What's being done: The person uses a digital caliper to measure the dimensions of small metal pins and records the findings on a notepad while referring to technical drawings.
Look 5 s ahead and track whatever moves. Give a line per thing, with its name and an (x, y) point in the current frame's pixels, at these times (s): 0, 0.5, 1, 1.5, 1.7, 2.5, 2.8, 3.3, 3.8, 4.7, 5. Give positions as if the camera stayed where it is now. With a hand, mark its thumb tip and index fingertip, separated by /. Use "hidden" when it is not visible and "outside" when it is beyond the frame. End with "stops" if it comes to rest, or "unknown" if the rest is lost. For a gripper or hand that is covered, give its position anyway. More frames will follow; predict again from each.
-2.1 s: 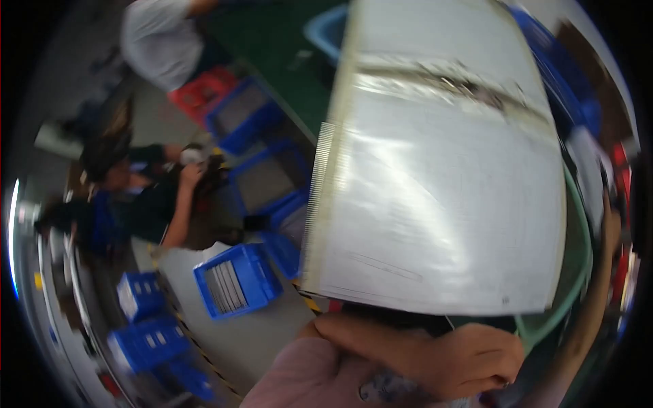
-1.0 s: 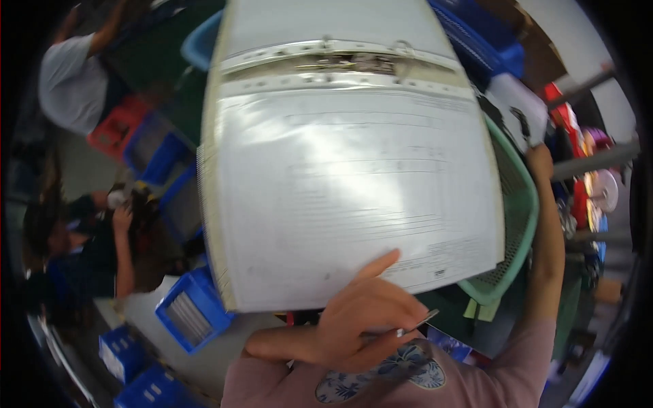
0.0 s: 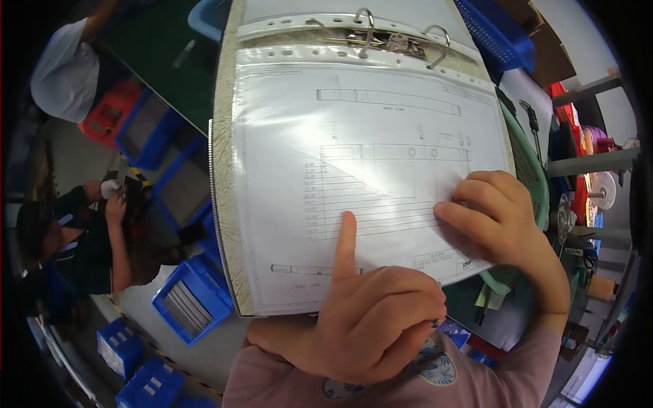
black pen: (486, 303) (476, 286) (469, 274) (487, 288) (495, 294) (518, 314) (510, 313) (505, 315) stops
small metal pin: (435, 323) (395, 289) (342, 263) (507, 351) (500, 351) (486, 345) (487, 331) (486, 329) stops
left hand: (422, 310)/(429, 309) (389, 292)/(383, 277) (323, 280)/(324, 253) (501, 352)/(502, 351) (496, 353)/(493, 351) (480, 345)/(490, 341) (482, 333)/(491, 328) (482, 331)/(491, 327) (480, 331)/(489, 327) stops
right hand: (457, 226)/(446, 207) (531, 238)/(534, 222) (480, 306)/(483, 303) (486, 299)/(490, 300) (498, 293)/(500, 288) (506, 291)/(513, 288) (498, 288)/(509, 295) (498, 286)/(507, 295) stops

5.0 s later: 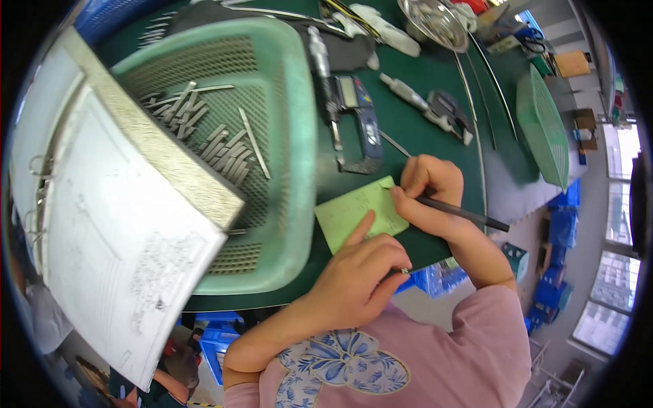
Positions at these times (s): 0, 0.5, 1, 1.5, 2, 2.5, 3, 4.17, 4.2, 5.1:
black pen: (449, 209) (443, 186) (414, 197) (423, 199) (417, 216) (418, 218) (451, 205) (453, 204) (453, 203) (449, 210)
small metal pin: (402, 271) hidden hidden hidden hidden hidden hidden (386, 282) stops
left hand: (401, 276)/(403, 268) (407, 247)/(403, 239) (398, 249)/(391, 239) (392, 250)/(388, 238) (410, 268)/(407, 259) (410, 274)/(409, 264) (401, 272)/(398, 263) (378, 283)/(376, 278) stops
right hand: (398, 192)/(420, 196) (404, 158)/(408, 156) (394, 181)/(386, 168) (397, 177)/(399, 172) (381, 219)/(381, 195) (383, 223)/(395, 204) (409, 179)/(419, 186) (395, 187)/(412, 184) (396, 188)/(414, 186) (396, 196)/(418, 198)

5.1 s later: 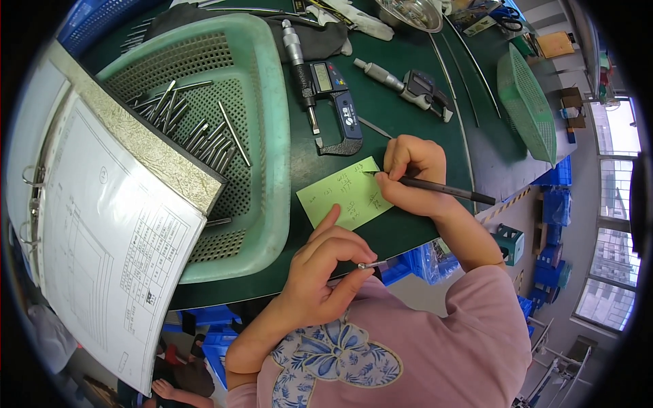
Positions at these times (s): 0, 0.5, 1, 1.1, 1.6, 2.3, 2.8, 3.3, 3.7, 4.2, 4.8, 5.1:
black pen: (434, 187) (434, 189) (438, 189) (438, 186) (430, 151) (420, 145) (425, 150) (430, 158) (432, 162) (429, 166) stops
left hand: (368, 268)/(364, 260) (367, 267)/(363, 260) (366, 268)/(363, 259) (366, 267)/(362, 260) (381, 237)/(373, 228) (379, 235)/(370, 228) (380, 236)/(372, 228) (380, 237)/(373, 230) (379, 239)/(372, 232) (376, 239)/(371, 232) (376, 242)/(369, 233) (374, 245)/(368, 238)
right hand: (378, 177)/(401, 177) (380, 176)/(402, 177) (385, 175)/(407, 176) (387, 175)/(408, 176) (397, 124)/(396, 132) (392, 124)/(393, 136) (389, 129)/(391, 140) (387, 138)/(390, 148) (386, 139)/(389, 149) (386, 143)/(389, 152) stops

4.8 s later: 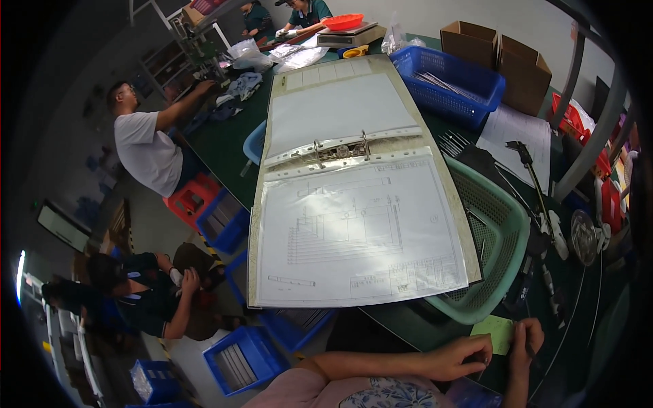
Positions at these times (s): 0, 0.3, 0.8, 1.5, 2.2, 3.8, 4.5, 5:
black pen: (531, 352) (531, 347) (534, 357) (528, 356) (528, 359) (523, 360) (522, 359) (484, 329)
right hand: (521, 324)/(518, 331) (523, 323)/(518, 329) (514, 333)/(524, 337) (508, 333)/(518, 338) (508, 337)/(517, 342) (501, 340)/(512, 345) (506, 337)/(514, 339) (543, 206)/(546, 199)

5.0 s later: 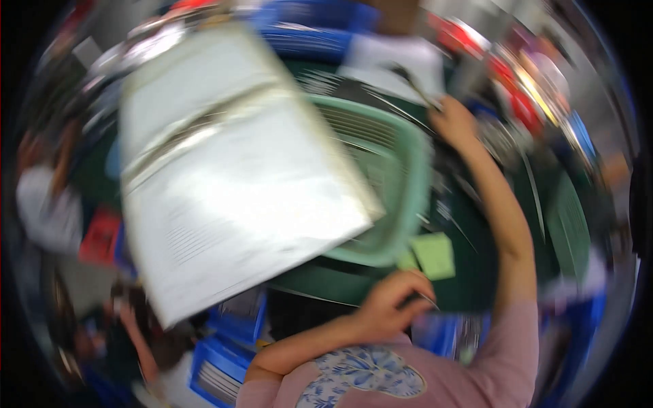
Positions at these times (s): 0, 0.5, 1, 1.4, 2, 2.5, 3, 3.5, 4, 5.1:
digital caliper: (423, 94) (423, 77) (425, 102) (377, 156) (377, 203) (366, 211) (353, 220) (360, 221) (367, 220) (365, 223)
small metal pin: (428, 300) (335, 284) (281, 270) (297, 272) (310, 272) (315, 273) (313, 273) stops
left hand: (425, 304)/(426, 296) (326, 289)/(319, 275) (258, 278)/(245, 264) (274, 279)/(261, 266) (284, 279)/(269, 269) (285, 281)/(270, 267) (286, 282)/(270, 265) (286, 282)/(271, 267) (283, 281)/(275, 270) (277, 282)/(272, 266)
right hand: (435, 116)/(437, 110) (427, 82)/(431, 73) (434, 120)/(450, 132) (417, 182)/(414, 85) (415, 216)/(458, 132) (428, 223)/(415, 157) (407, 235)/(412, 162) (409, 231)/(412, 182) (407, 233)/(432, 203) (402, 241)/(427, 212)

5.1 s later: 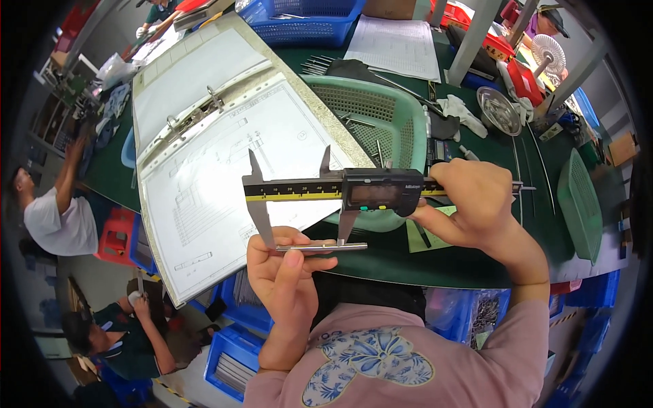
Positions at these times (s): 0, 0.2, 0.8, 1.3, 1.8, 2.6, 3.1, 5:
digital caliper: (372, 189) (374, 186) (503, 61) (481, 48) (486, 50) (422, 129) (419, 132) (413, 133)
small metal pin: hidden hidden hidden hidden hidden (305, 198) (340, 200) (357, 195)
left hand: (288, 253)/(283, 238) (289, 248)/(285, 233) (356, 118)/(355, 97) (377, 153)/(365, 147) (398, 129)/(387, 127) (287, 206)/(285, 187) (329, 204)/(323, 185) (334, 199)/(324, 181)
right hand: (411, 209)/(434, 178) (415, 203)/(434, 173) (504, 95)/(513, 79) (497, 88)/(504, 76) (498, 93)/(507, 76) (453, 166)/(467, 124) (445, 172)/(462, 133) (444, 171)/(457, 143)

